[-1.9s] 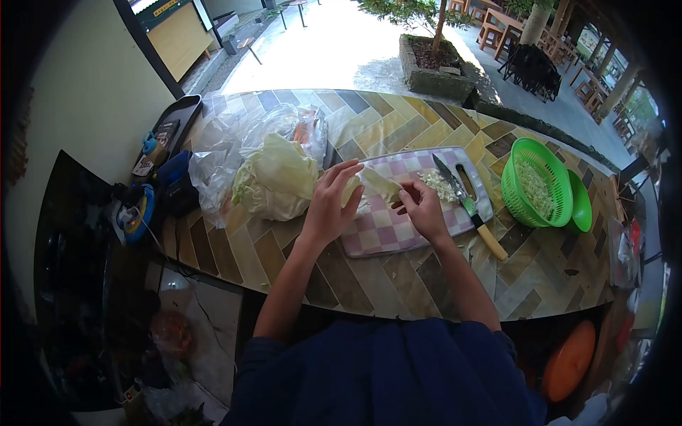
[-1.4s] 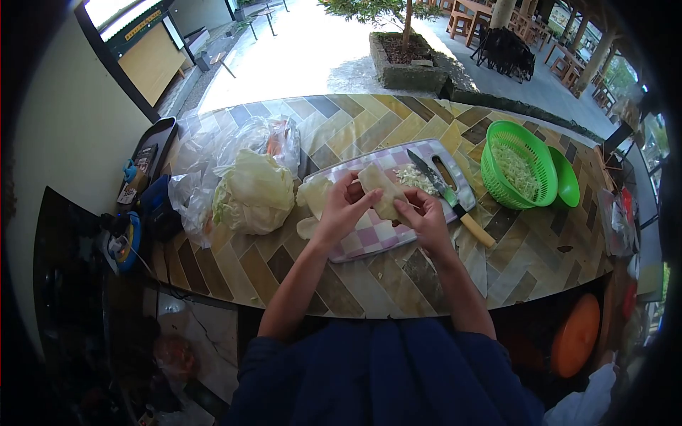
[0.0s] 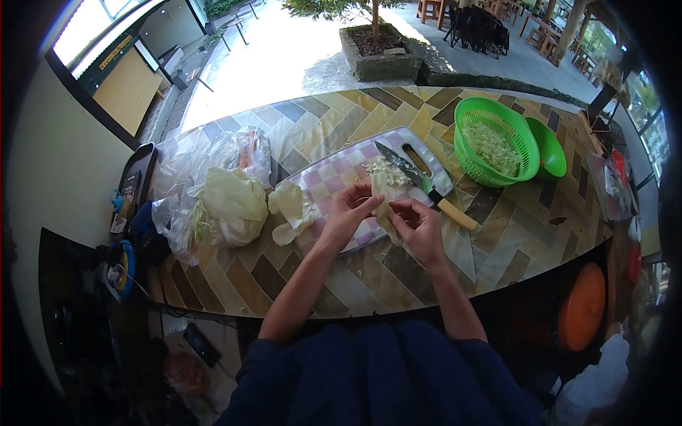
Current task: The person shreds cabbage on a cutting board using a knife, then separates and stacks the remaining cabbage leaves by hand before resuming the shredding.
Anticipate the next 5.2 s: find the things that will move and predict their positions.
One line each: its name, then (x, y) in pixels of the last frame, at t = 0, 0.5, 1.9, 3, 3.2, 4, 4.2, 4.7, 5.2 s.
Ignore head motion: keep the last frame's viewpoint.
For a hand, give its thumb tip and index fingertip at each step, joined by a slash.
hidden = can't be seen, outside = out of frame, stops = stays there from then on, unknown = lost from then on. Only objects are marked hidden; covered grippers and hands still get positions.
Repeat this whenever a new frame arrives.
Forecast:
pale cabbage leaf: (385, 207) (384, 206) (391, 205) (365, 212) (366, 213) (358, 206) (362, 217) (369, 219) (365, 211)
left hand: (379, 196)/(378, 189) (379, 210)/(376, 195) (366, 207)/(368, 195) (361, 207)/(362, 198) (361, 210)/(360, 196) (346, 213)/(352, 201) (345, 220)/(351, 212) (367, 235)/(357, 226) (353, 216)/(346, 210)
right hand: (392, 212)/(389, 209) (393, 209)/(391, 205) (389, 215)/(395, 188) (377, 224)/(381, 208) (381, 219)/(386, 198) (372, 212)/(369, 210) (384, 222)/(380, 219) (383, 228)/(382, 220) (379, 211)/(377, 209)

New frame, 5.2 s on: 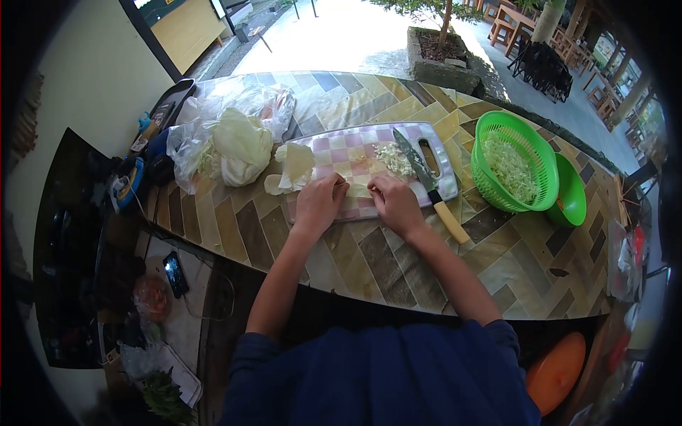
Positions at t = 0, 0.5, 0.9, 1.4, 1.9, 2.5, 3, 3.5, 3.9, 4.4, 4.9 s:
pale cabbage leaf: (358, 187) (359, 191) (371, 191) (364, 178) (355, 175) stops
kitchen knife with tan handle: (429, 185) (429, 185) (428, 185) (433, 188) (409, 190) (396, 200) (393, 200) (389, 203) (389, 197) (389, 201) (382, 190)
left hand: (345, 188)/(340, 181) (369, 210)/(369, 191) (373, 207)/(372, 192) (365, 175)/(368, 167) (358, 187)/(364, 178) (370, 199)/(369, 178) stops
right hand: (372, 192)/(371, 190) (370, 193)/(369, 189) (426, 202)/(432, 181) (436, 201)/(435, 181) (420, 219)/(418, 192) (407, 225)/(405, 193) (402, 233)/(398, 198) (401, 244)/(394, 203) (400, 233)/(393, 194) (398, 240)/(394, 199) (388, 226)/(386, 192)

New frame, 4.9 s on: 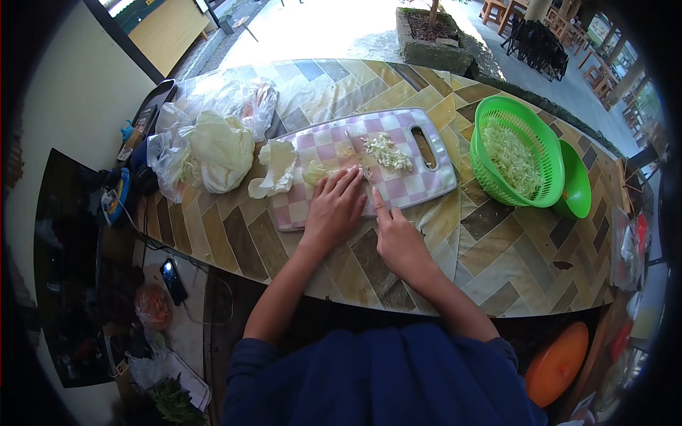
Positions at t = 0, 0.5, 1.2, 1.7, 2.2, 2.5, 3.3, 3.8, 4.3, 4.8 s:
right hand: (382, 228)/(378, 191) (390, 237)/(384, 195) (385, 226)/(375, 186) (387, 237)/(382, 196) (381, 238)/(374, 195) (382, 232)/(377, 193) (384, 236)/(375, 198) (385, 234)/(380, 195) (376, 241)/(372, 197) (380, 235)/(375, 195)

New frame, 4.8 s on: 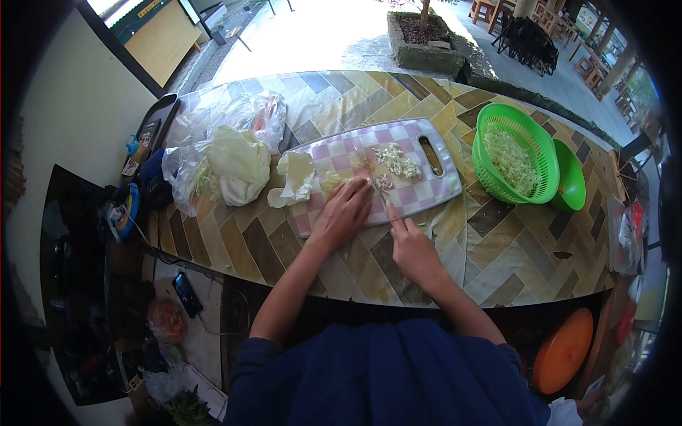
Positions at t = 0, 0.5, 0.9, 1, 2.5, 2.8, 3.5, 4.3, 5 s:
left hand: (368, 205)/(368, 185) (367, 206)/(367, 185) (367, 205)/(366, 185) (367, 205)/(367, 186) (361, 193)/(365, 184) stops

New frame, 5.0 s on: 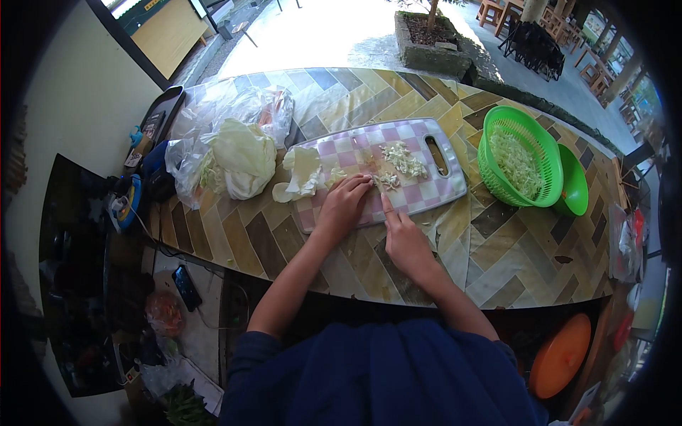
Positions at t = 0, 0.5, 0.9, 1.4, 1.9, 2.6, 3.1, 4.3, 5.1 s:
kitchen knife with tan handle: (383, 192) (392, 199) (385, 203) (384, 196) (391, 203) (385, 196) (389, 203) (386, 203) (391, 200)

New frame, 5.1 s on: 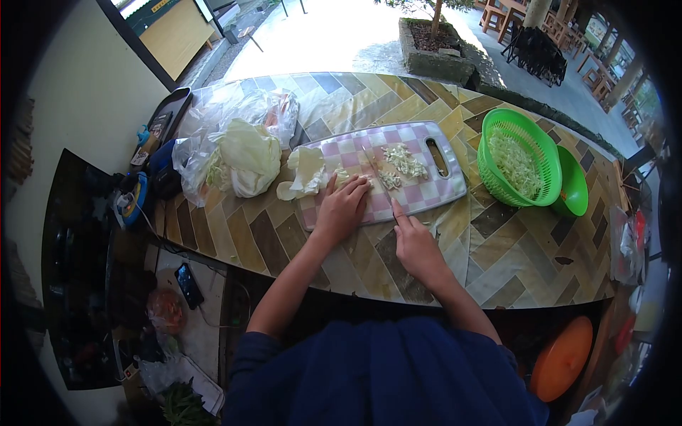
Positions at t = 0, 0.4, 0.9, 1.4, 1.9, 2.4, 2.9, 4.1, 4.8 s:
kitchen knife with tan handle: (392, 199) (383, 203) (382, 196) (386, 201) (377, 193) (382, 203) (377, 202) (377, 199) (385, 202)
right hand: (397, 232)/(395, 198) (390, 242)/(386, 204) (392, 234)/(385, 197) (396, 237)/(389, 201) (391, 229)/(382, 194) (390, 233)/(388, 200) (384, 244)/(380, 204) (381, 240)/(380, 201) (395, 233)/(389, 197)

